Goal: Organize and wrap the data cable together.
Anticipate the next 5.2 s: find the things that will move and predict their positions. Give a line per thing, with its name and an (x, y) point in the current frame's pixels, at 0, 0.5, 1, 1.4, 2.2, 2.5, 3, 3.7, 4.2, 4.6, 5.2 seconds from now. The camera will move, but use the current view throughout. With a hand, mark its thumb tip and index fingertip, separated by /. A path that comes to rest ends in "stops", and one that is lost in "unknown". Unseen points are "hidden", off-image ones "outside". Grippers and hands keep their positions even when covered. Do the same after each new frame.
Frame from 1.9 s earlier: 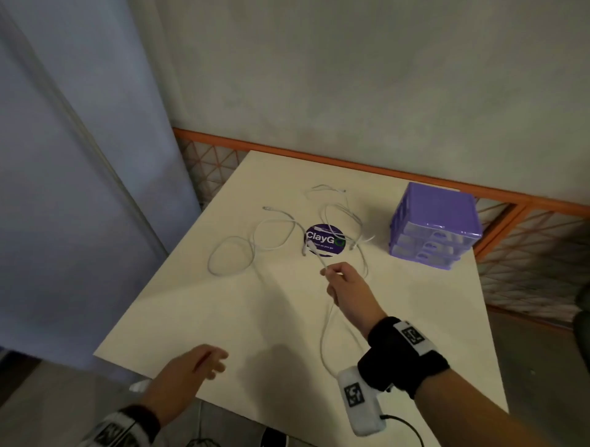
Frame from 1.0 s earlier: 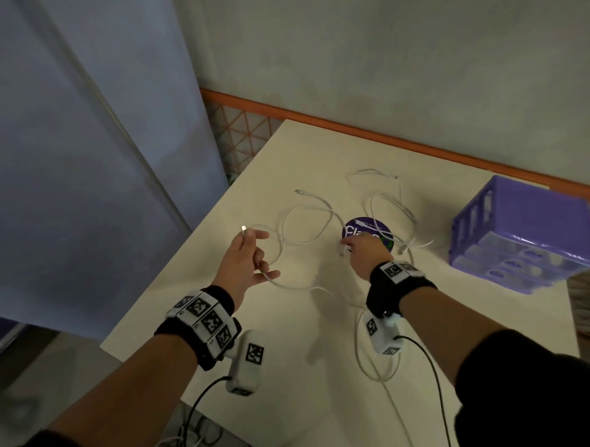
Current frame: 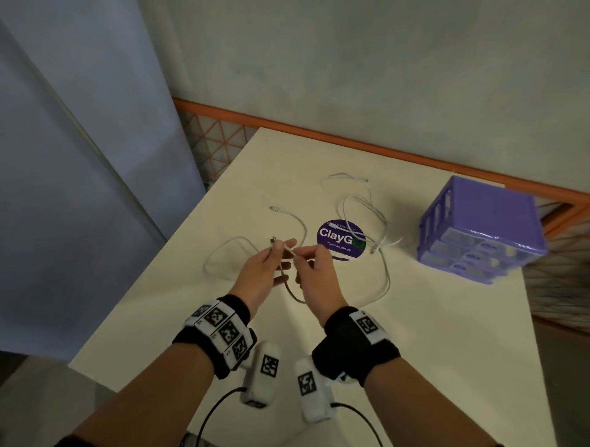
bunch of white data cables: (309, 253) (320, 248) (314, 254) (322, 266) (318, 269) (327, 269) (326, 256) (313, 240) (312, 247) (338, 222) (336, 278)
left hand: (279, 239)/(296, 240) (279, 212)/(288, 226) (275, 212)/(282, 224) (275, 217)/(281, 230) (292, 236)/(285, 256) (296, 212)/(314, 227) (285, 173)/(301, 173) (292, 163)/(303, 185) (254, 124)/(275, 141) (222, 146)/(233, 159) (331, 200)/(332, 226)
right hand: (298, 257)/(296, 254) (345, 239)/(335, 235) (339, 247)/(344, 243) (349, 280)/(352, 270) (347, 261)/(344, 260) (323, 263)/(315, 261) (351, 282)/(340, 278) (312, 235)/(306, 241) (306, 241)/(326, 281) (375, 221)/(373, 252) (339, 182)/(341, 219)

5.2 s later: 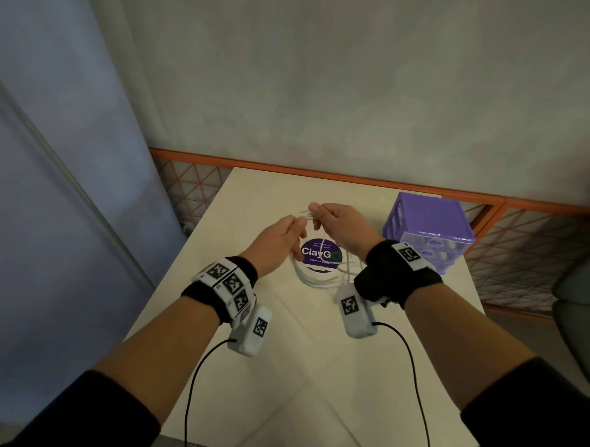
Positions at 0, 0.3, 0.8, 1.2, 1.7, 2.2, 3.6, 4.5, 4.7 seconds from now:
bunch of white data cables: (318, 272) (308, 203) (270, 178) (265, 199) (269, 189) (281, 163) (293, 194) (314, 173) (315, 174)
left hand: (306, 215)/(309, 234) (265, 164)/(268, 184) (216, 126)/(224, 145) (208, 146)/(216, 161) (231, 145)/(237, 164) (252, 140)/(257, 162) (291, 217)/(278, 239) (282, 207)/(276, 240) (276, 201)/(278, 227)
right hand: (309, 202)/(315, 228) (311, 231)/(313, 236) (349, 248)/(340, 246) (348, 246)/(352, 267) (337, 288)/(343, 283) (294, 210)/(297, 235) (324, 127)/(334, 128) (361, 75)/(380, 96) (376, 78)/(392, 98)

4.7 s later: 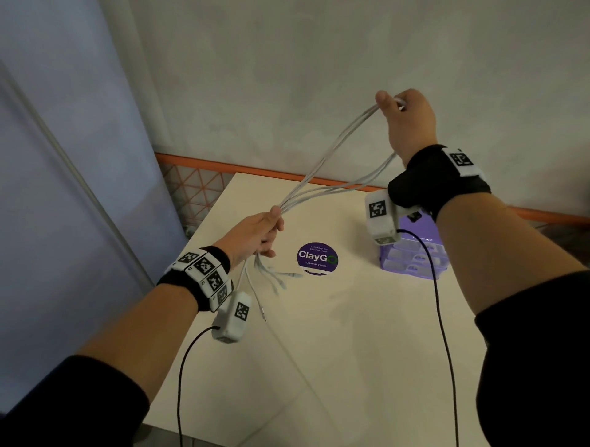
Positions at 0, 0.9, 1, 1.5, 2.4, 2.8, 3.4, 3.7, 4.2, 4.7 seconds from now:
bunch of white data cables: (318, 180) (294, 214) (293, 209) (295, 210) (313, 207) (312, 214) (316, 228) (314, 220) (308, 230) (311, 242)
left hand: (280, 205)/(281, 230) (280, 210)/(279, 232) (278, 211)/(282, 232) (288, 224)/(289, 228) (332, 238)/(328, 239) (313, 238)/(303, 254) (321, 245)/(303, 262) (316, 234)/(302, 255) (314, 236)/(297, 250) (311, 202)/(329, 222)
right hand: (380, 90)/(395, 110) (300, 216)/(303, 224) (303, 208)/(307, 216) (330, 191)/(336, 189) (342, 188)/(353, 188) (352, 191)/(352, 189) (357, 208)/(352, 207) (355, 209)/(352, 208) (318, 248)/(314, 212) (289, 247)/(290, 238)

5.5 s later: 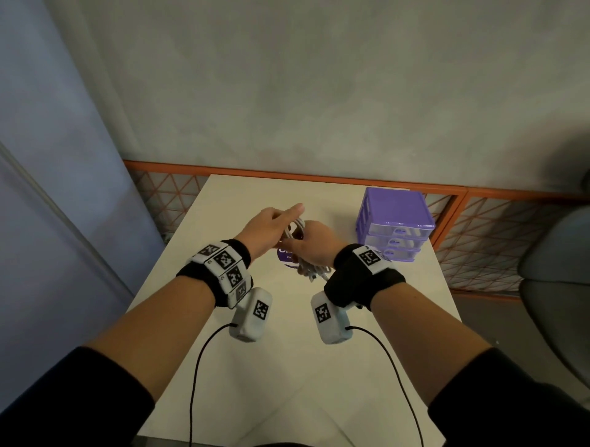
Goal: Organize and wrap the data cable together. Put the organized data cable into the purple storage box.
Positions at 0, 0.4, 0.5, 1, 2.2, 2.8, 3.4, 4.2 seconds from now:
bunch of white data cables: (299, 241) (336, 230) (340, 232) (375, 252) (388, 266) (385, 234) (368, 231) (369, 237)
clear plastic drawer with purple handle: (395, 243) (395, 243) (395, 243) (395, 243) (389, 232) (381, 238) stops
left hand: (308, 202)/(297, 223) (334, 208)/(327, 221) (338, 212)/(330, 224) (363, 216)/(356, 227) (354, 214)/(356, 203) stops
right hand: (283, 243)/(292, 253) (328, 240)/(337, 236) (329, 243)/(338, 245) (354, 253)/(361, 267) (370, 255)/(367, 261) (374, 244)/(380, 250) (364, 239)/(366, 241) (362, 244)/(368, 247)

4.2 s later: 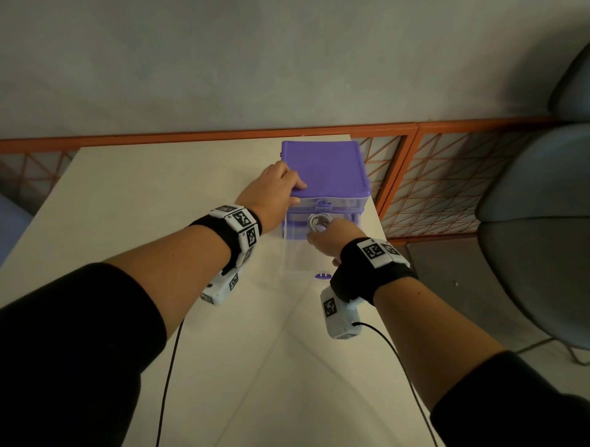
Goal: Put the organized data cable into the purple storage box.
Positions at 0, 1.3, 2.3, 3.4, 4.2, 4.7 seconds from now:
bunch of white data cables: (320, 225) (313, 227) (308, 228) (311, 232) (318, 223) (324, 214)
clear plastic drawer with purple handle: (312, 256) (312, 256) (312, 256) (312, 256) (326, 233) (328, 218)
left hand: (296, 197)/(299, 182) (293, 195)/(299, 179) (294, 197)/(299, 181) (293, 197)/(298, 182) (310, 238)/(279, 175) (305, 222)/(279, 187)
right hand: (310, 238)/(322, 238) (298, 231)/(337, 215) (308, 216)/(337, 213) (311, 267)/(314, 245) (343, 238)/(366, 203) (341, 218)/(357, 200)

